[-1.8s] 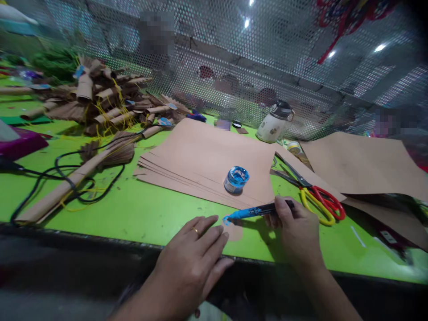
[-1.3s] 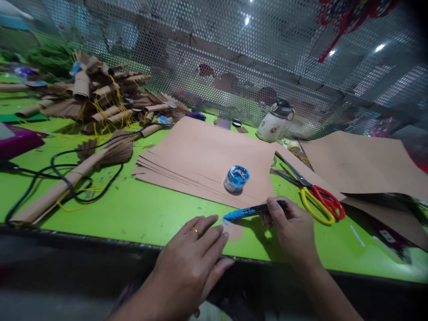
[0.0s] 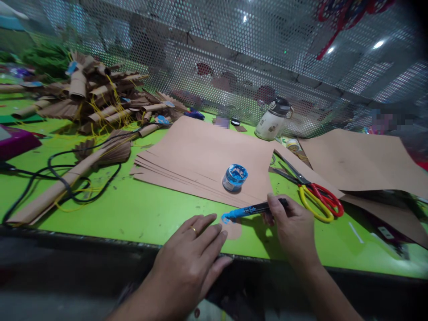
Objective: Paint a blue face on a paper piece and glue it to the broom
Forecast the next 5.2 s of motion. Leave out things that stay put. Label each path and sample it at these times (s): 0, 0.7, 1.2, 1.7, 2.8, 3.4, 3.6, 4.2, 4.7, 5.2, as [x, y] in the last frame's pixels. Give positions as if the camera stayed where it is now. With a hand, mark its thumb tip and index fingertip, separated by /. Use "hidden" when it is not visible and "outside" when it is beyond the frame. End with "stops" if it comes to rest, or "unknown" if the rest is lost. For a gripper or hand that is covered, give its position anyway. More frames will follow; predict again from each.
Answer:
blue and black paint marker: [256, 209] [257, 208] [263, 209] [264, 209] [263, 213] [264, 216] [265, 215] [263, 217] [259, 215] [255, 215]
right hand: [267, 196]/[269, 216] [268, 197]/[269, 217] [275, 196]/[274, 216] [276, 197]/[275, 215] [274, 200]/[275, 218] [274, 202]/[275, 217] [276, 201]/[276, 217] [272, 204]/[274, 218] [272, 204]/[271, 215] [264, 205]/[264, 214]

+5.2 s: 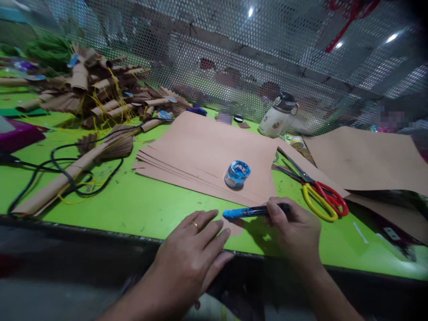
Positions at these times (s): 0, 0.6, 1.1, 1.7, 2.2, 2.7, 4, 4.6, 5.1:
blue and black paint marker: [257, 211] [257, 211] [262, 212] [261, 212] [261, 214] [265, 214] [268, 208] stops
left hand: [229, 248]/[234, 232] [229, 249]/[233, 233] [229, 250]/[234, 232] [230, 251]/[234, 233] [229, 249]/[234, 231] [229, 249]/[234, 231] [230, 249]/[234, 233] [230, 251]/[235, 233] [240, 259]/[241, 231]
right hand: [267, 202]/[267, 211] [267, 201]/[266, 211] [275, 201]/[275, 214] [273, 200]/[272, 211] [270, 202]/[271, 214] [276, 201]/[277, 216] [280, 196]/[281, 216] [283, 196]/[282, 214] [280, 197]/[279, 213]

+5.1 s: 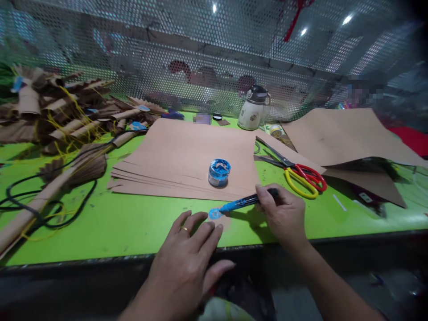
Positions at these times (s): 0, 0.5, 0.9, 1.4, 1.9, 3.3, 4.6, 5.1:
blue and black paint marker: [249, 201] [247, 200] [247, 201] [248, 201] [258, 199] [251, 210] [252, 209] [255, 210]
left hand: [229, 256]/[227, 229] [225, 250]/[226, 228] [223, 249]/[224, 228] stops
right hand: [257, 188]/[259, 203] [253, 188]/[256, 201] [253, 189]/[256, 202] [254, 189]/[257, 203] [271, 185]/[263, 190] [256, 215]/[253, 207] [256, 212]/[255, 208] [260, 211]/[260, 207]

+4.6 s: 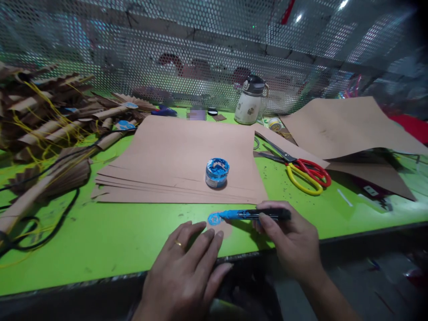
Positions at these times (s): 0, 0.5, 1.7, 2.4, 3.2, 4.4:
blue and black paint marker: [255, 214] [259, 214] [265, 219] [251, 157] [253, 150] [258, 208]
right hand: [260, 216]/[259, 212] [265, 216]/[263, 211] [269, 215]/[269, 216] [255, 150]/[256, 154] [256, 141]/[257, 147] [263, 203]/[263, 205]

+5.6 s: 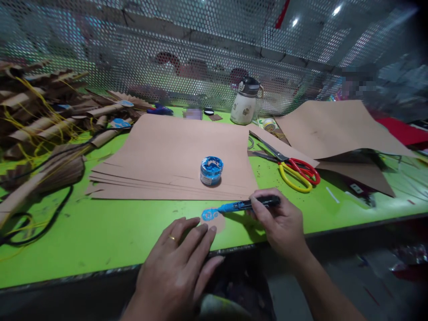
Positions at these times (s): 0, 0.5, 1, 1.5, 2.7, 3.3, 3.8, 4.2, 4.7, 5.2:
blue and black paint marker: [249, 205] [248, 205] [248, 206] [249, 206] [250, 207] [250, 206] [251, 205] [252, 207] [254, 211] [254, 213]

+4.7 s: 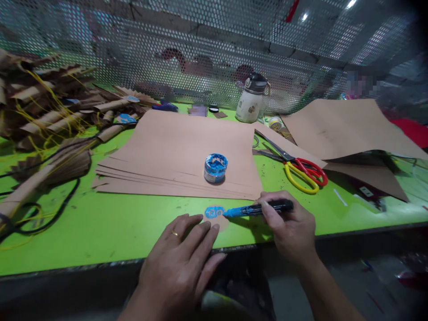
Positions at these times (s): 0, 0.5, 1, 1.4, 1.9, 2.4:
right hand: [262, 205]/[261, 206] [261, 207]/[260, 209] [255, 213]/[255, 211] [257, 210]/[256, 210] [265, 203]/[266, 205] [255, 210]/[254, 210]

